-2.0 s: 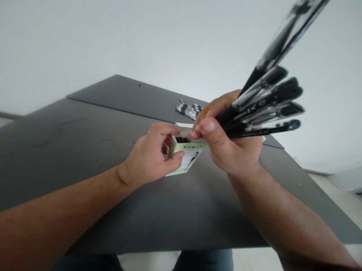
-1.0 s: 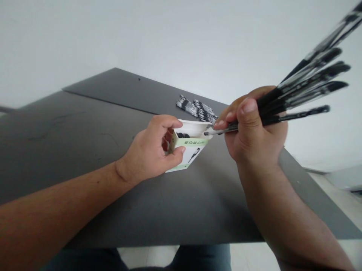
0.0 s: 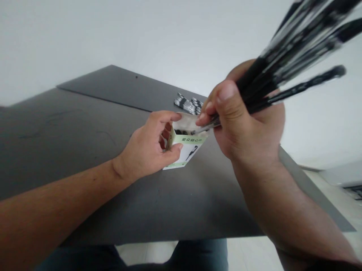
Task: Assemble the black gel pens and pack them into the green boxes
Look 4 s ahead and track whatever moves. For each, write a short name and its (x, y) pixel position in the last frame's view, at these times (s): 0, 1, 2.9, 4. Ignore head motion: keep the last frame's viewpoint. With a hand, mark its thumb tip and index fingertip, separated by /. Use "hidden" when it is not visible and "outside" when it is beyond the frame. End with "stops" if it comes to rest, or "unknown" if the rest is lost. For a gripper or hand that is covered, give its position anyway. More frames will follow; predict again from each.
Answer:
green and white pen box: hidden (183, 145) (182, 156) (185, 156)
bunch of black gel pens: (271, 75) (226, 95) (217, 99) (201, 102)
right hand: (218, 79)/(222, 98) (192, 113)/(194, 111) (186, 122)/(183, 123) (205, 130)/(199, 126)

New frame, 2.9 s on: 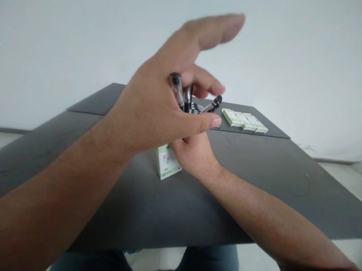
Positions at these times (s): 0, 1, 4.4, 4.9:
green and white pen box: (169, 160) (167, 160) (170, 149) (174, 150)
bunch of black gel pens: (189, 104) (174, 109) (170, 135) (179, 139)
left hand: (211, 126)/(239, 54) (194, 114)/(195, 103) (172, 158)/(171, 134) (177, 173)/(182, 146)
right hand: (169, 128)/(167, 129) (184, 133)/(180, 130) unknown

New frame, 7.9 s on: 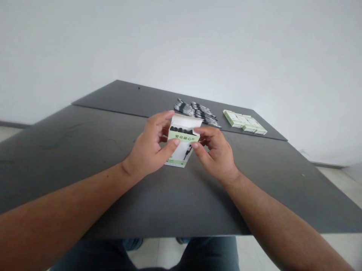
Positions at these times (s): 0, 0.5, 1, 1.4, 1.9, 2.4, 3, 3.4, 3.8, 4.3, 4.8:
green and white pen box: (183, 144) (186, 149) (187, 150) (189, 153) (189, 154) (189, 154) (188, 155) (188, 155) (188, 155) (187, 155) (188, 152)
bunch of black gel pens: (182, 130) (190, 134) hidden hidden hidden hidden hidden hidden hidden hidden hidden
left hand: (178, 143)/(172, 114) (179, 147)/(180, 133) (179, 146)/(175, 132) (182, 150)/(185, 136) (184, 147)/(184, 141) (183, 146)/(183, 143) (182, 148)/(186, 142) (186, 148)/(190, 143) (185, 148)/(189, 145) (186, 148)/(189, 146) (182, 148)/(179, 126)
right hand: (193, 144)/(194, 132) (198, 142)/(197, 132) (197, 145)/(203, 130) (197, 146)/(197, 136) (196, 145)/(196, 140) (196, 147)/(196, 142) (194, 150)/(193, 141) (193, 151)/(193, 142) (193, 150)/(195, 144) (194, 150)/(194, 144) (196, 147)/(197, 134)

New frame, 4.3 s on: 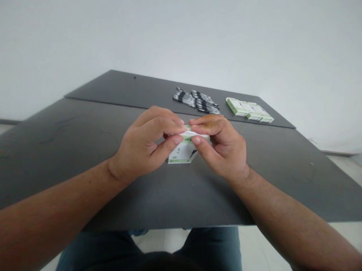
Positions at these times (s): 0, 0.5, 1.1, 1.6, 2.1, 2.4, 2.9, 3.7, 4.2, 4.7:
green and white pen box: (185, 146) (186, 142) (182, 136) (181, 139) (180, 140) (181, 140) (181, 141) (181, 142) stops
left hand: (183, 138)/(186, 135) (180, 139)/(176, 114) (179, 152)/(187, 124) (176, 155)/(184, 127) (176, 157)/(185, 129) (176, 156)/(183, 129) (177, 154)/(183, 129) (177, 155)/(183, 130) (178, 157)/(187, 130) (180, 160)/(189, 131)
right hand: (192, 139)/(192, 133) (195, 137)/(195, 122) (176, 154)/(187, 117) (191, 151)/(191, 121) (194, 147)/(192, 124) (189, 138)/(192, 128) (190, 134)/(184, 122) (188, 135)/(183, 121) (192, 140)/(181, 123) (192, 139)/(182, 122)

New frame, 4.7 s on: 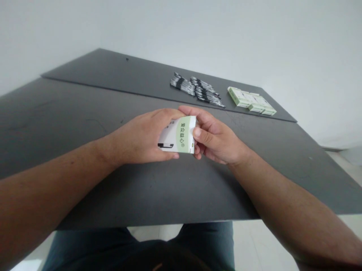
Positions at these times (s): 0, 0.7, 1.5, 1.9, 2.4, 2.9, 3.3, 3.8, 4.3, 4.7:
green and white pen box: (178, 135) (176, 141) (174, 140) (173, 139) (174, 138) (173, 136) (174, 134) (171, 134) stops
left hand: (175, 153)/(186, 120) (173, 160)/(185, 127) (170, 162)/(181, 129) (169, 163)/(179, 126) (169, 167)/(183, 128) (169, 152)/(178, 122) (169, 162)/(180, 123) stops
right hand: (190, 129)/(179, 109) (184, 137)/(176, 116) (179, 128)/(172, 117) (183, 125)/(171, 114) (187, 123)/(172, 115) (185, 137)/(182, 122) (189, 136)/(188, 115) (190, 138)/(180, 127) (187, 139)/(180, 130) (188, 141)/(180, 129)

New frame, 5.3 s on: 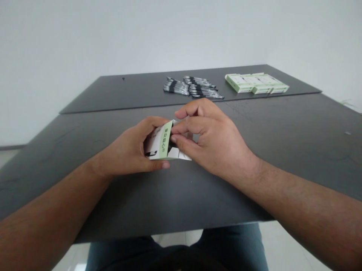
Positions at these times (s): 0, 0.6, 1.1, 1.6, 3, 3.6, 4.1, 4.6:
green and white pen box: (163, 142) (165, 149) (167, 151) (165, 147) (164, 149) (167, 138) (163, 140) (165, 143)
left hand: (168, 167)/(170, 127) (169, 175)/(178, 136) (169, 175)/(178, 136) (169, 171)/(176, 133) (167, 173)/(174, 134) (171, 167)/(172, 124) (173, 167)/(171, 126) (175, 171)/(173, 129)
right hand: (177, 134)/(172, 138) (178, 136)/(176, 142) (183, 134)/(175, 140) (177, 138)/(175, 141) (182, 138)/(175, 146) (197, 133)/(188, 125) (180, 150)/(170, 143) (182, 151)/(178, 147)

